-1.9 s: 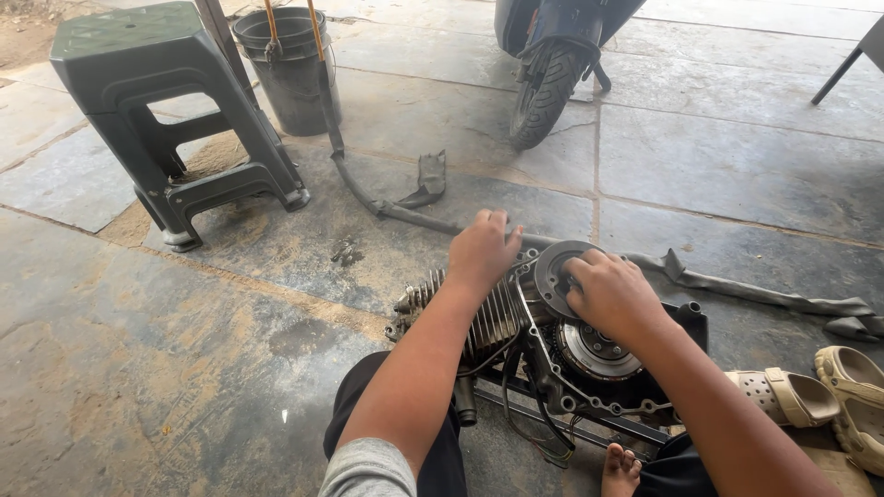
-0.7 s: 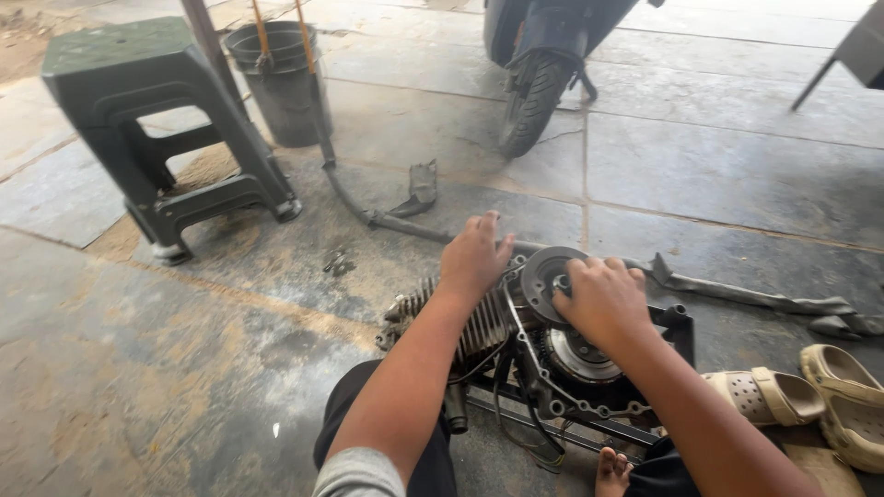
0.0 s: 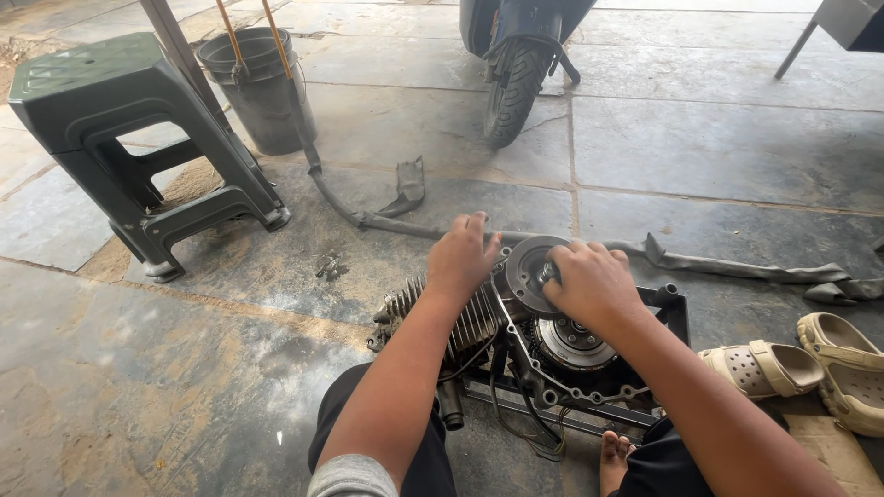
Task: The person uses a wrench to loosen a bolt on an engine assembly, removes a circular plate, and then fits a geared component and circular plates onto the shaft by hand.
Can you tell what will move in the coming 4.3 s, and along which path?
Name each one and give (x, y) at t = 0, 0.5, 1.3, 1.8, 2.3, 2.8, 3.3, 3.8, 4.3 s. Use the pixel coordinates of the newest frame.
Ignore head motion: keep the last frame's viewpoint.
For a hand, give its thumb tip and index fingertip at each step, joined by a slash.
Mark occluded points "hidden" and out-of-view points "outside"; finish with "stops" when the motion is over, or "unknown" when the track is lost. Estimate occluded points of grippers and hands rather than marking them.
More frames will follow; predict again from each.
small metal shaft nut: (547, 272) (542, 271) (545, 270) (541, 271) (541, 274) (699, 270) (709, 388) hidden hidden
left hand: (496, 236)/(479, 216) (497, 236)/(482, 225) (499, 234)/(484, 226) (493, 234)/(480, 226) (506, 241)/(491, 230) (503, 267)/(487, 256) (452, 296)/(451, 279) (464, 318)/(449, 303) (470, 285)/(461, 271)
right hand: (550, 283)/(554, 262) (540, 285)/(551, 265) (542, 285)/(552, 266) (547, 282)/(549, 258) (532, 287)/(538, 266) (668, 272)/(689, 265) (709, 392)/(714, 384) (676, 383)/(670, 371) (685, 303)/(692, 301)

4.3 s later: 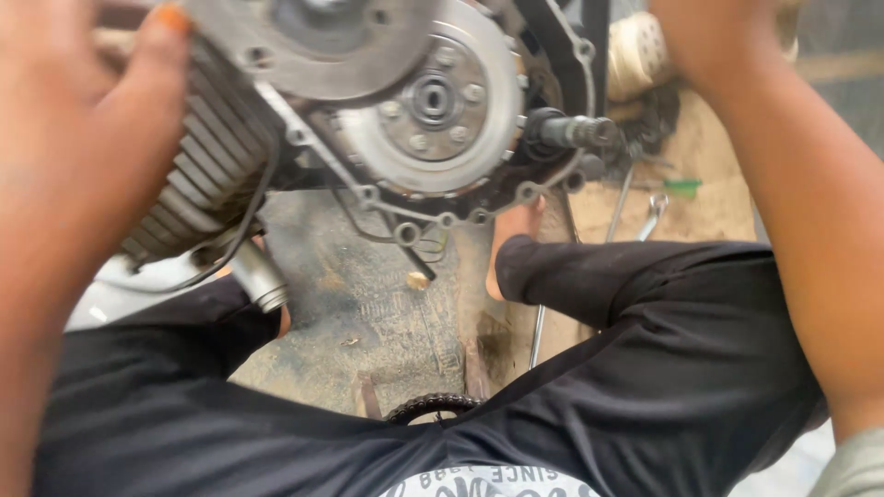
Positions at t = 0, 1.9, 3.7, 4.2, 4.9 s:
round grey metal rotor plate: (318, 28) (318, 28) (318, 28) (318, 28) outside
left hand: (177, 55)/(154, 22) (320, 18)/(245, 51) (398, 287)/(399, 262) (398, 328)/(392, 310) (401, 319)/(387, 282)
right hand: outside outside outside (351, 189)/(338, 87) outside

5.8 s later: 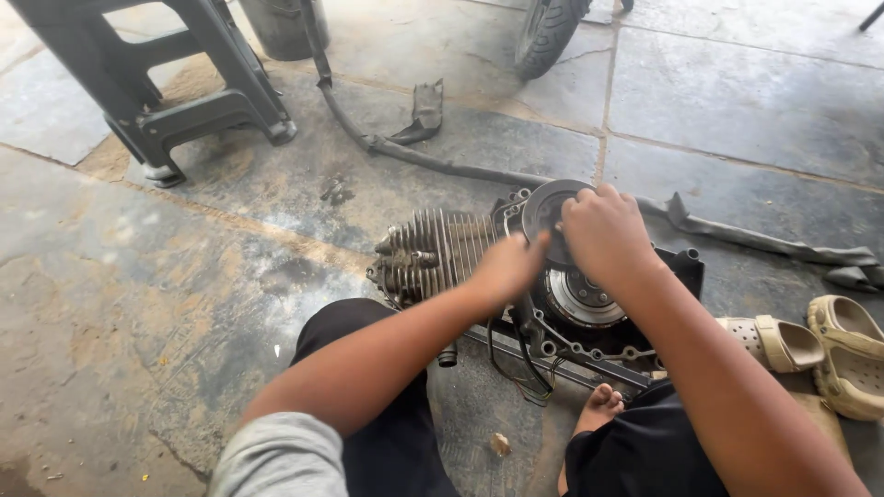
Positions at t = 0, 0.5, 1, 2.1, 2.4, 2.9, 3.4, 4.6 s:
left hand: (551, 239)/(535, 267) (536, 190)/(528, 207) (603, 281)/(592, 282) (536, 183)/(523, 212) (544, 195)/(544, 213) (557, 216)/(547, 227) (546, 209)/(540, 226) (622, 370)/(615, 385)
right hand: (568, 231)/(576, 225) (573, 231)/(576, 230) (588, 245)/(595, 232) (582, 218)/(588, 218) (571, 221)/(588, 218) (577, 227)/(592, 218) (571, 221)/(587, 214) (570, 228)/(591, 220)

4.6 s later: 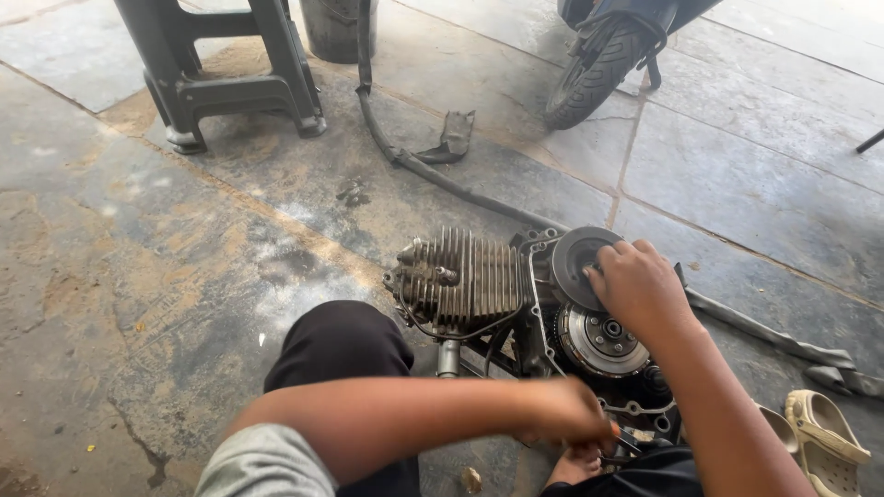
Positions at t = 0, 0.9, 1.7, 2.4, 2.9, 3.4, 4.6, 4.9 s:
left hand: (617, 420)/(605, 433) (580, 344)/(564, 350) (558, 227)/(555, 247) (590, 351)/(595, 315) (541, 296)/(592, 273) (527, 283)/(584, 265) (563, 348)/(565, 318) (570, 375)/(587, 331)
right hand: (589, 272)/(609, 269) (591, 267)/(611, 266) (588, 270)/(605, 266) (592, 272)/(607, 270) (575, 305)/(567, 282) (579, 295)/(562, 276) (575, 349)/(572, 328) (590, 377)/(585, 335)

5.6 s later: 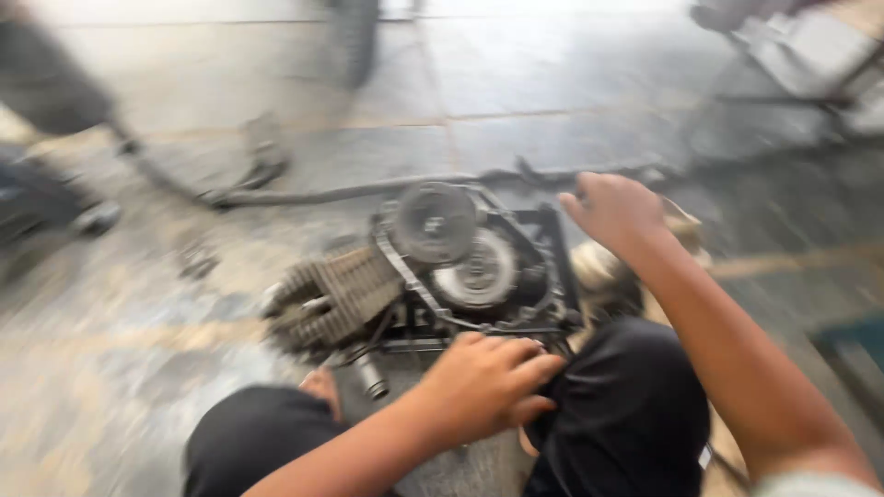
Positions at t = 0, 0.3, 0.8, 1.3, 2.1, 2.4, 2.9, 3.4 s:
round grey metal rotor plate: (435, 222) (435, 222) (455, 219) (472, 221) (463, 212) (461, 218) (427, 245) (427, 245)
left hand: (552, 414)/(557, 359) (662, 327)/(616, 316) (557, 292)/(592, 294) (548, 258)/(607, 260) (663, 317)/(676, 292) (666, 304)/(679, 277) (565, 288)/(581, 251) (561, 262)/(576, 229)
right hand: (566, 206)/(589, 202) (463, 213)/(476, 170) (447, 202)/(476, 186) (419, 194)/(436, 160) (479, 252)/(477, 199) (475, 255)/(470, 195) (535, 268)/(540, 217) (518, 207)/(517, 185)

